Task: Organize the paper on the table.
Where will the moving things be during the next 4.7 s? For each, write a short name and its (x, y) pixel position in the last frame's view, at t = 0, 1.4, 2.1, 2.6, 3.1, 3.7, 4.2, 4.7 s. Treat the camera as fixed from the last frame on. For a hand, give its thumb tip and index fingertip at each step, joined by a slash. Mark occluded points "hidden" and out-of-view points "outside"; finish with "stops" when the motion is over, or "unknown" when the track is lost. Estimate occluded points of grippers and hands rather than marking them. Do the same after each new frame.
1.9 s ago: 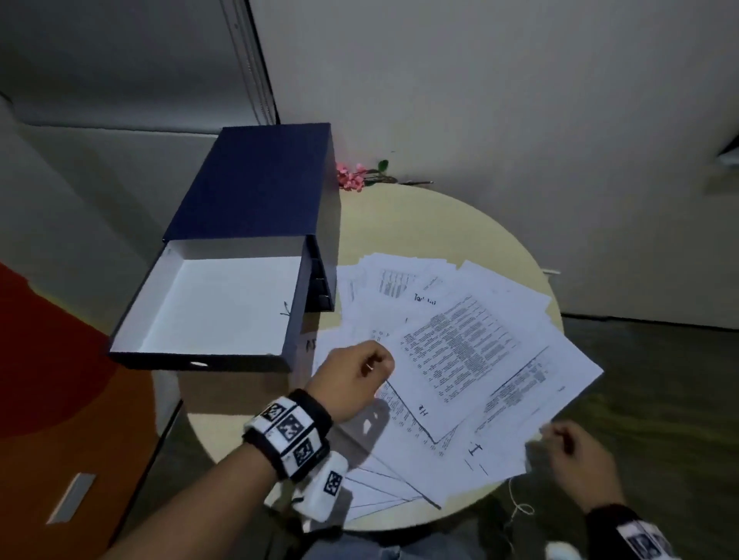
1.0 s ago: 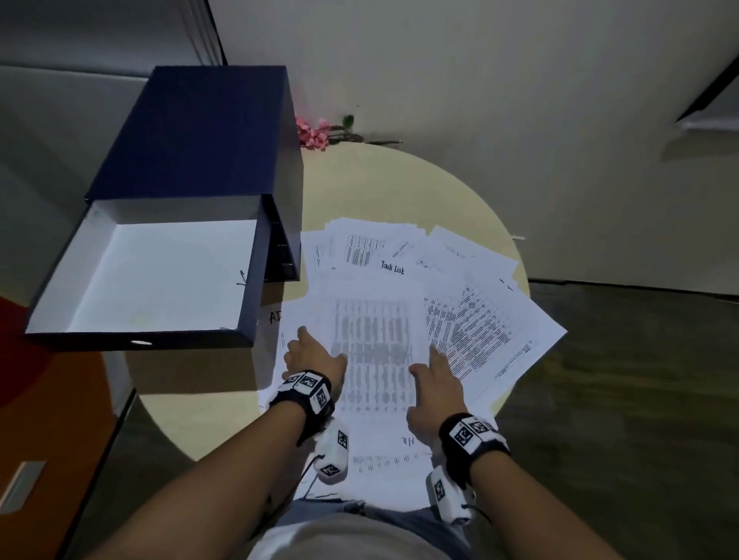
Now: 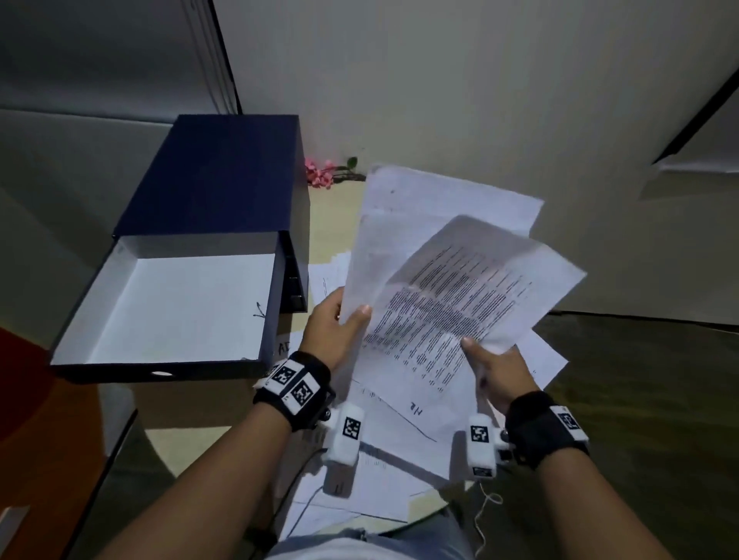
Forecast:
stack of printed white papers: (439, 318) (432, 353) (430, 370) (429, 372) (420, 376) (401, 397) (376, 388) (353, 405)
left hand: (368, 305)/(370, 292) (335, 366)/(319, 357) (326, 389)/(309, 369) (328, 385)/(307, 358) (330, 290)/(331, 278) (345, 379)/(328, 354) (341, 365)/(311, 351) (313, 391)/(303, 384)
right hand: (463, 337)/(493, 347) (464, 389)/(466, 392) (460, 409)/(458, 414) (459, 410)/(457, 414) (459, 408)/(458, 409) (459, 428)/(446, 403) (434, 414)/(417, 382) (472, 396)/(487, 389)

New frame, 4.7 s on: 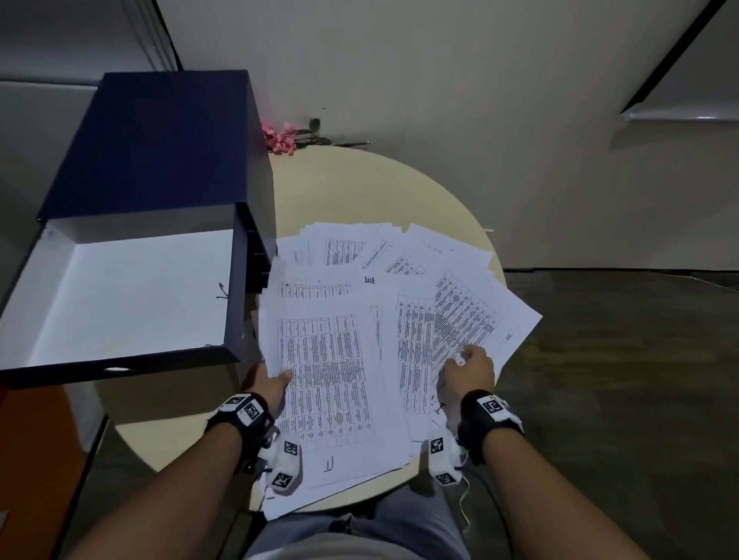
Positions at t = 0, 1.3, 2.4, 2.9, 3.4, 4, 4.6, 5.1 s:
right hand: (452, 359)/(466, 351) (438, 332)/(457, 322) (383, 370)/(390, 365) (446, 338)/(468, 341) (426, 322)/(430, 327) (439, 312)/(458, 320) (443, 288)/(464, 284) (456, 314)/(475, 309)

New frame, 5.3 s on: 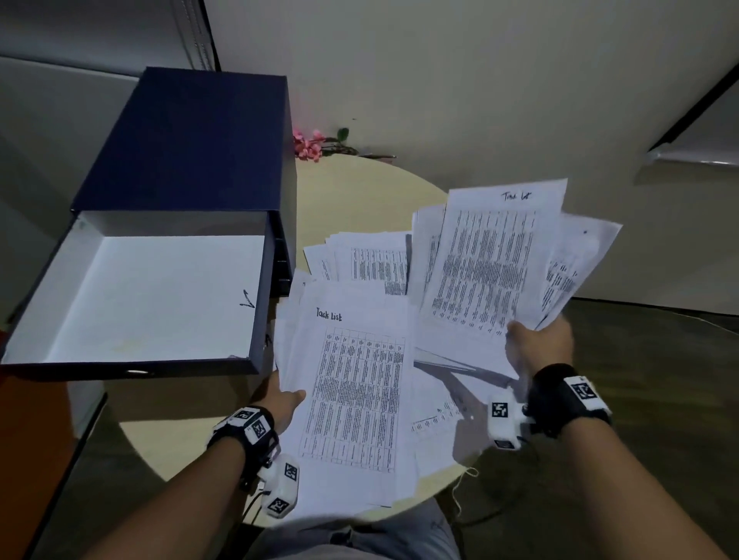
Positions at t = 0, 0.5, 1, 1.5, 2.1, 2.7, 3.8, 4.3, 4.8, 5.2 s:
stack of printed white papers: (352, 395) (349, 405) (358, 389) (387, 356) (420, 310) (427, 314) (422, 373) (428, 378) (398, 393) (389, 399)
left hand: (300, 393)/(283, 375) (306, 390)/(286, 370) (319, 381)/(286, 362) (334, 371)/(334, 339) (356, 336)/(343, 305) (369, 317)/(363, 292) (299, 383)/(307, 365) (303, 313)/(324, 258) (321, 385)/(324, 379) (307, 370)/(302, 361)
right hand: (514, 323)/(526, 314) (514, 296)/(518, 288) (413, 403)/(413, 393) (439, 372)/(453, 353) (469, 351)/(469, 332) (446, 345)/(453, 355) (448, 401)/(456, 406) (450, 404)/(456, 407) (458, 407)/(450, 411) (441, 393)/(453, 386)

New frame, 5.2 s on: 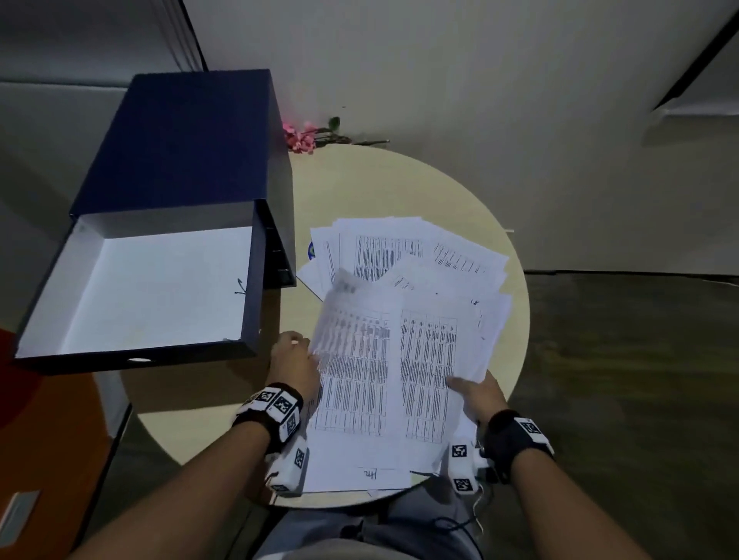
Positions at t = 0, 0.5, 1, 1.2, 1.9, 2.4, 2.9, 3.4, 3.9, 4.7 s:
stack of printed white papers: (393, 379) (392, 388) (411, 360) (430, 281) (490, 330) (438, 352) (433, 358) (424, 326) (386, 353) (334, 376)
left hand: (309, 355)/(305, 346) (335, 356)/(326, 350) (362, 332)/(340, 318) (371, 301)/(369, 282) (355, 335)/(349, 307) (323, 374)/(316, 359) (317, 315)/(319, 305) (343, 291)/(338, 287) (345, 348)/(324, 330) (291, 381)/(283, 394)
right hand: (443, 369)/(457, 363) (448, 364)/(456, 366) (450, 364)/(460, 355) (472, 329)/(477, 315) (497, 364)/(516, 372) (467, 380)/(478, 382) (465, 377)/(477, 379) (464, 379)/(471, 360) (435, 375)/(432, 349) (423, 369)/(432, 371)

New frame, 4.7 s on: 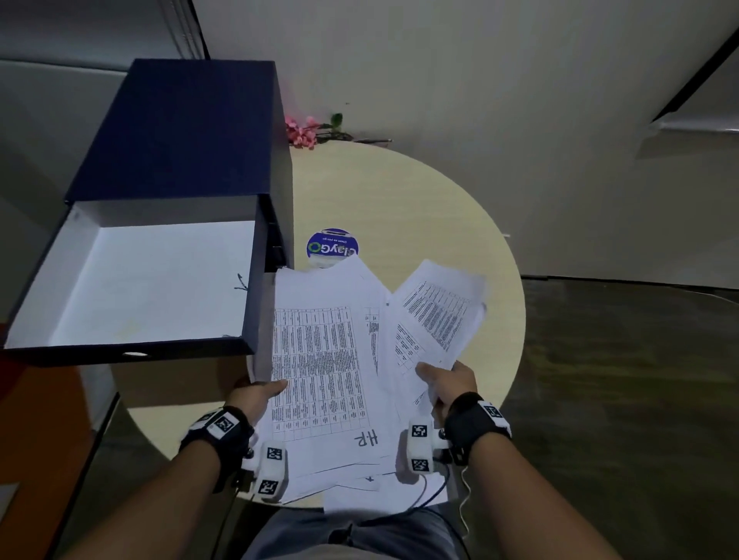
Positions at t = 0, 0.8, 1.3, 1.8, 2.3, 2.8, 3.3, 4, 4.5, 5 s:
stack of printed white papers: (329, 375) (326, 376) (343, 376) (341, 374) (346, 364) (335, 380) (340, 388) (349, 375) (337, 372) (386, 357)
left hand: (286, 379)/(277, 392) (296, 351)/(292, 371) (303, 373)/(268, 358) (300, 380)/(272, 360) (308, 362)/(302, 384) (309, 354)/(287, 381) (304, 370)/(282, 388) (301, 380)/(289, 398) (286, 381)/(274, 396) (323, 369)/(315, 355)
right hand: (420, 370)/(428, 373) (447, 355)/(456, 357) (465, 340)/(463, 350) (528, 260)/(524, 254) (366, 328)/(384, 313) (475, 348)/(484, 336) (448, 310)/(448, 294) (427, 380)/(444, 365) (467, 380)/(463, 378) (464, 327)/(460, 324)

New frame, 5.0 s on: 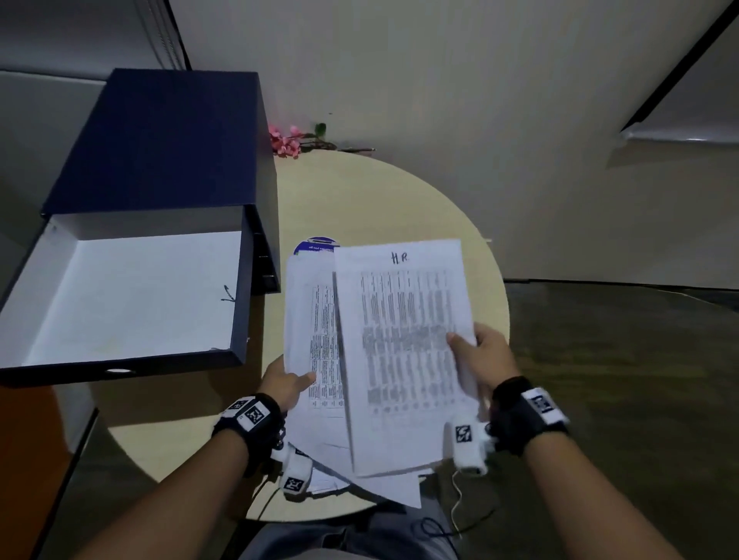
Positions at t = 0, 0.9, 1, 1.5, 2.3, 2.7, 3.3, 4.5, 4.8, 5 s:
stack of printed white papers: (375, 364) (403, 283) (402, 293) (410, 307) (418, 298) (418, 272) (405, 290) (405, 277) stops
left hand: (312, 378)/(304, 364) (336, 314)/(332, 273) (328, 316)/(328, 284) (329, 293)/(342, 281) (340, 304)/(343, 268) (353, 282)/(338, 245) (351, 273)/(352, 244) (367, 273)/(341, 240) (360, 237)/(335, 223) (353, 234)/(342, 224)
right hand: (451, 332)/(447, 329) (439, 323)/(447, 309) (441, 326)/(436, 320) (447, 317)/(452, 309) (453, 327)/(491, 293) (456, 306)/(489, 268) (454, 297)/(481, 270) (441, 300)/(465, 273) (460, 256)/(481, 250) (476, 253)/(473, 261)

